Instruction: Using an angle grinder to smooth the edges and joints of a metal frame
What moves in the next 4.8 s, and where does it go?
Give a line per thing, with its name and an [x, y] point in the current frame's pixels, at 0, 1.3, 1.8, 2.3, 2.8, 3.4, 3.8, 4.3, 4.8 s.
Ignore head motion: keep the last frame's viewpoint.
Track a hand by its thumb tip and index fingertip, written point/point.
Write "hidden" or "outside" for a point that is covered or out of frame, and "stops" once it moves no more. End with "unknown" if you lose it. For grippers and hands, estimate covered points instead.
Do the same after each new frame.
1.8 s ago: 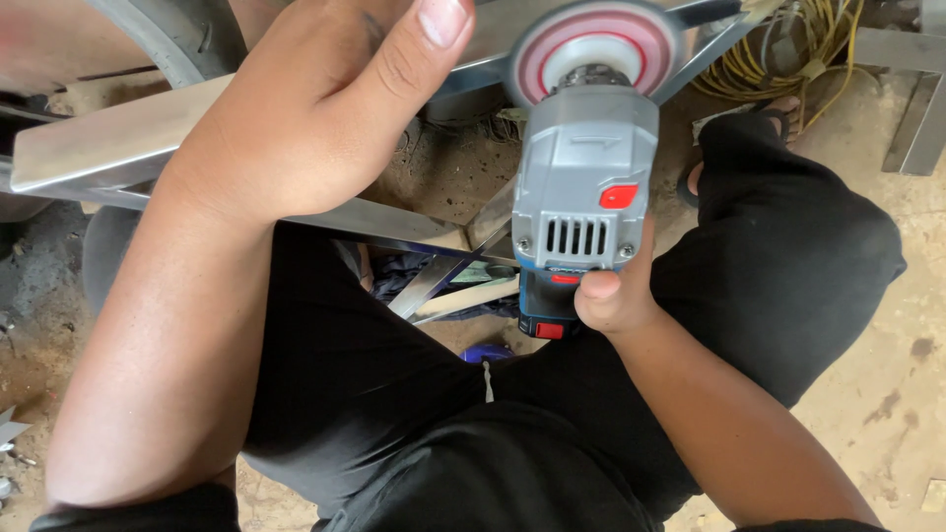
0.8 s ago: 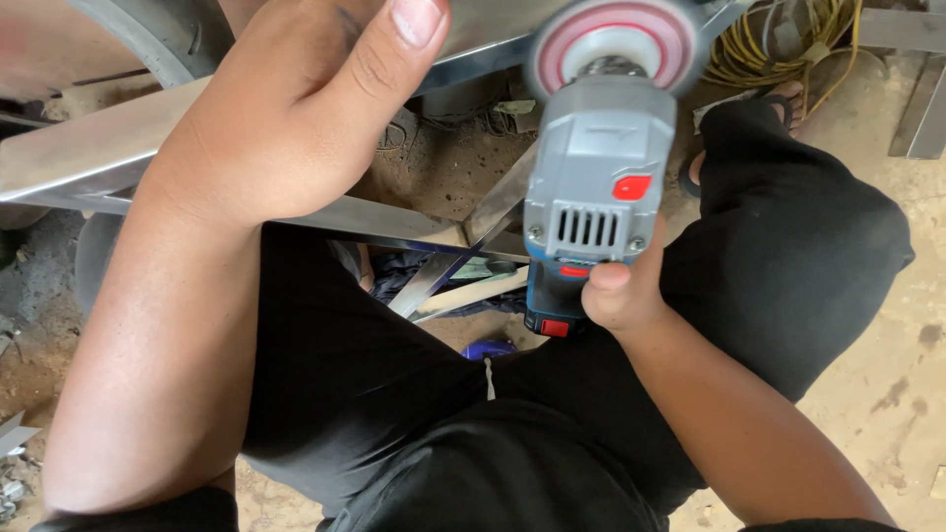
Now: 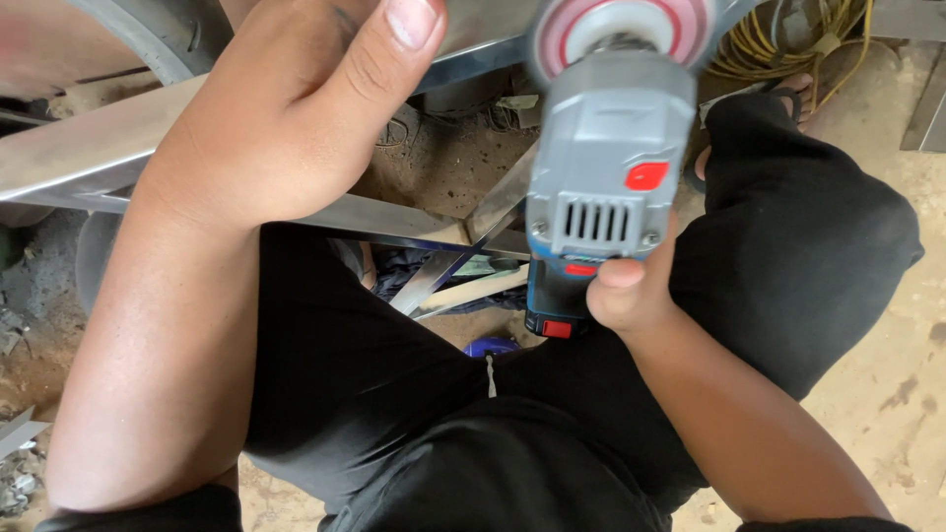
cordless angle grinder: [609, 163] [594, 160] [566, 167] [588, 162] [633, 150] [625, 147] [565, 159] [666, 136] [585, 155]
welded steel tube frame: [464, 233] [467, 239] [471, 238] [467, 241] [461, 238] [457, 234] [466, 233] [478, 231] [509, 229]
left hand: [420, 12]/[310, 111] [420, 8]/[319, 101] [415, 5]/[323, 95] outside/[372, 83] outside [418, 5]/outside [416, 4]/outside [419, 5]/outside outside
right hand: [622, 277]/[576, 176] [607, 271]/[575, 181] [587, 285]/[546, 192] [601, 280]/[562, 192] [637, 272]/[580, 172] [629, 269]/[576, 163] [586, 281]/[548, 177] [662, 259]/[605, 158] [605, 279]/[563, 170]

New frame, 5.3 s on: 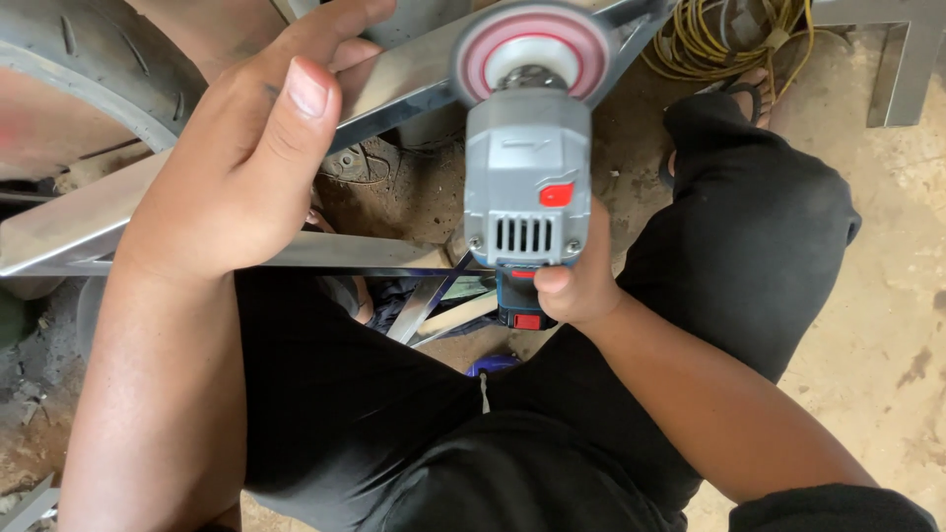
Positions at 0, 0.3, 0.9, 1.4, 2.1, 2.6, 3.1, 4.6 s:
cordless angle grinder: [526, 171] [562, 161] [551, 167] [511, 181] [522, 179] [594, 161] [549, 167] [837, 342]
welded steel tube frame: [440, 256] [427, 262] [422, 265] [422, 267] [415, 268] [421, 269] [431, 269] [477, 313]
left hand: [308, 72]/[387, 1] [307, 72]/[373, 73] [308, 70]/[338, 123] [308, 69]/[325, 139] [315, 63]/[287, 138] [313, 66]/[294, 141] [314, 68]/[307, 137] [350, 175]/[375, 68]
right hand: [553, 278]/[514, 176] [574, 270]/[523, 204] [568, 276]/[523, 190] [541, 286]/[502, 188] [546, 287]/[509, 196] [599, 262]/[554, 172] [568, 273]/[526, 197] outside/[739, 338]

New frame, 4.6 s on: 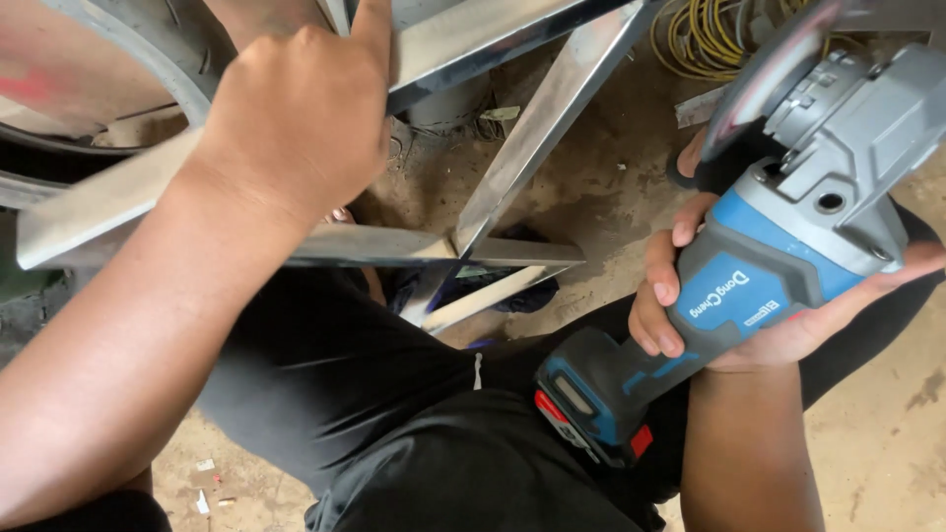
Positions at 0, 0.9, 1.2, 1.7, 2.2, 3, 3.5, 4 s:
cordless angle grinder: [772, 244] [620, 238] [639, 180] [602, 162] [548, 154] [534, 156] [531, 154] [534, 148]
welded steel tube frame: [451, 247] [454, 258] [449, 254] [444, 236] [435, 226] [435, 237] [431, 234] [428, 232]
left hand: [337, 94]/outside [381, 143]/[326, 142] [387, 128]/[333, 124] [393, 79]/[368, 53] [467, 161]/[374, 62] [489, 220]/[381, 60] [478, 209]/[381, 42] [456, 209]/outside
right hand: [936, 265]/[678, 241] [664, 333]/[560, 272] [696, 243]/[566, 210] [625, 232]/[557, 174] [563, 227]/[510, 202] [568, 226]/[494, 205] [561, 224]/[497, 230] [561, 222]/[500, 223]

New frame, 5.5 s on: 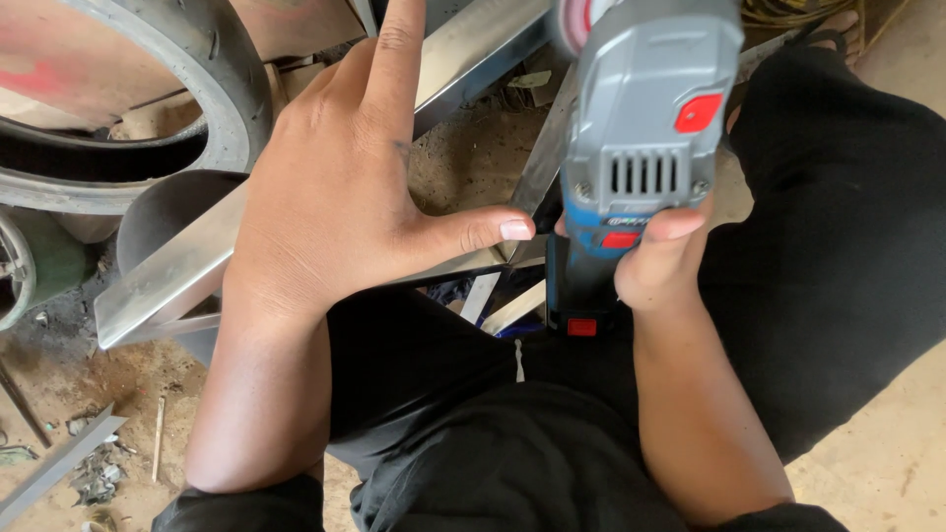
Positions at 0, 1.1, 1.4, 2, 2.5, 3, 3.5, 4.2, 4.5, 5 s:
cordless angle grinder: [639, 136] [561, 171] [603, 155] [595, 161] [556, 180] [605, 158] [581, 171] [592, 166] [594, 165] [616, 151]
welded steel tube frame: [494, 256] [475, 260] [474, 262] [476, 263] [477, 262] [474, 262] [471, 257] [468, 265] [471, 263] [482, 262]
left hand: [536, 230]/outside [360, 155]/[410, 44] [358, 156]/[414, 33] [360, 156]/[405, 69] [363, 149]/[400, 83] [366, 154]/[408, 73] [366, 152]/[415, 55] [369, 153]/[412, 61] [366, 154]/[417, 51] [371, 150]/[422, 18]
right hand: [686, 224]/[581, 181] [607, 278]/[569, 236] [635, 255]/[579, 193] [631, 261]/[583, 218] [602, 283]/[560, 224] [638, 265]/[579, 181] [619, 275]/[569, 228] [637, 265]/[565, 182] [637, 266]/[570, 198] [658, 253]/[560, 197]

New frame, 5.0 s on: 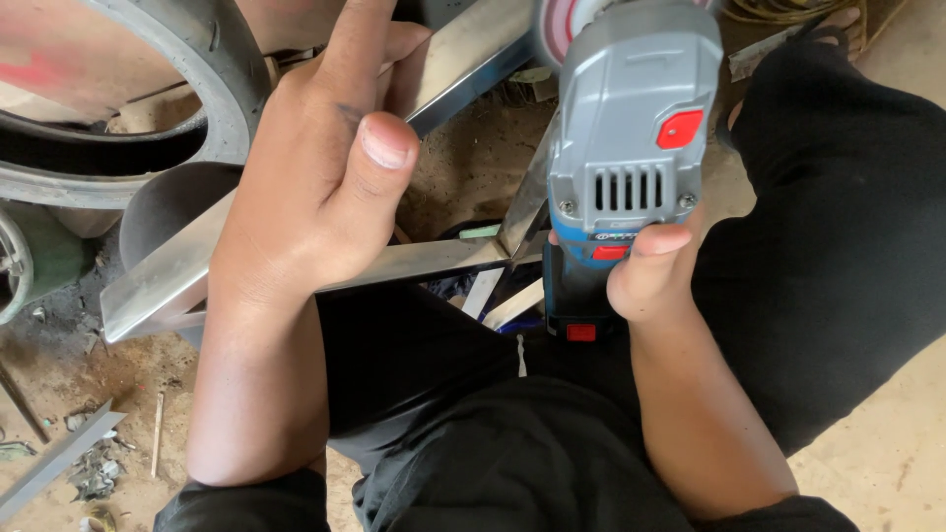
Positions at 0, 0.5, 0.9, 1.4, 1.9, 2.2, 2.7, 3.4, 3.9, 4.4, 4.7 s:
cordless angle grinder: [627, 142] [617, 146] [577, 165] [619, 141] [636, 154] [684, 145] [615, 153] [634, 141] [656, 130] [628, 141] [645, 139]
left hand: [393, 133]/[436, 3] [393, 137]/[435, 24] [391, 138]/outside [388, 142]/outside [395, 142]/outside [407, 146]/outside [413, 150]/outside [418, 161]/outside [418, 155]/outside stops
right hand: [672, 244]/[568, 189] [661, 248]/[589, 165] [627, 270]/[573, 223] [663, 245]/[563, 203] [687, 261]/[603, 164] [739, 247]/[633, 142] [663, 256]/[579, 177] [680, 243]/[592, 160] [699, 229]/[594, 161] [670, 246]/[579, 173] [682, 240]/[588, 165]

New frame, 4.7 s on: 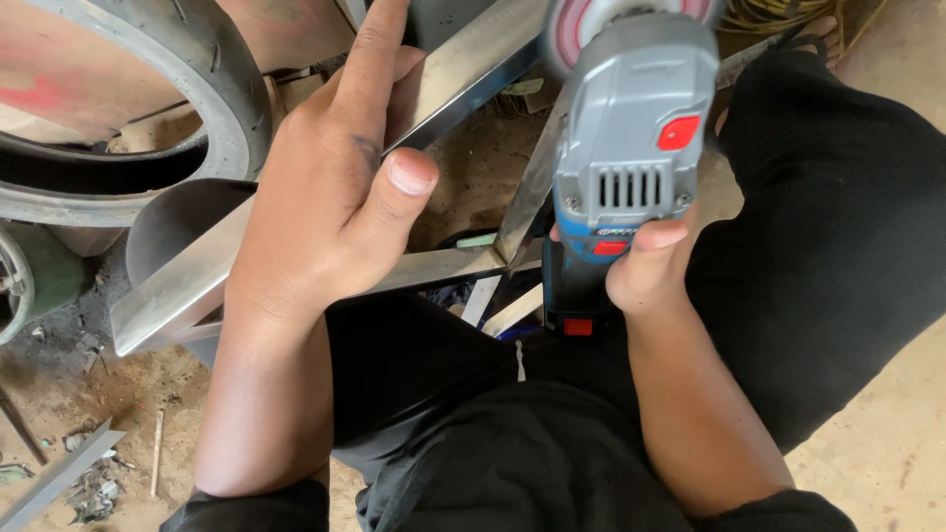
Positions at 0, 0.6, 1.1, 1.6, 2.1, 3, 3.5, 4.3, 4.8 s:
cordless angle grinder: [630, 145] [593, 160] [600, 161] [585, 168] [558, 181] [571, 176] [593, 174] [596, 169] [584, 170]
right hand: [667, 239]/[578, 171] [633, 260]/[568, 206] [640, 260]/[556, 201] [630, 266]/[578, 224] [611, 280]/[564, 223] [622, 277]/[565, 205] [635, 278]/[577, 198] [646, 261]/[557, 211] [643, 260]/[559, 200]

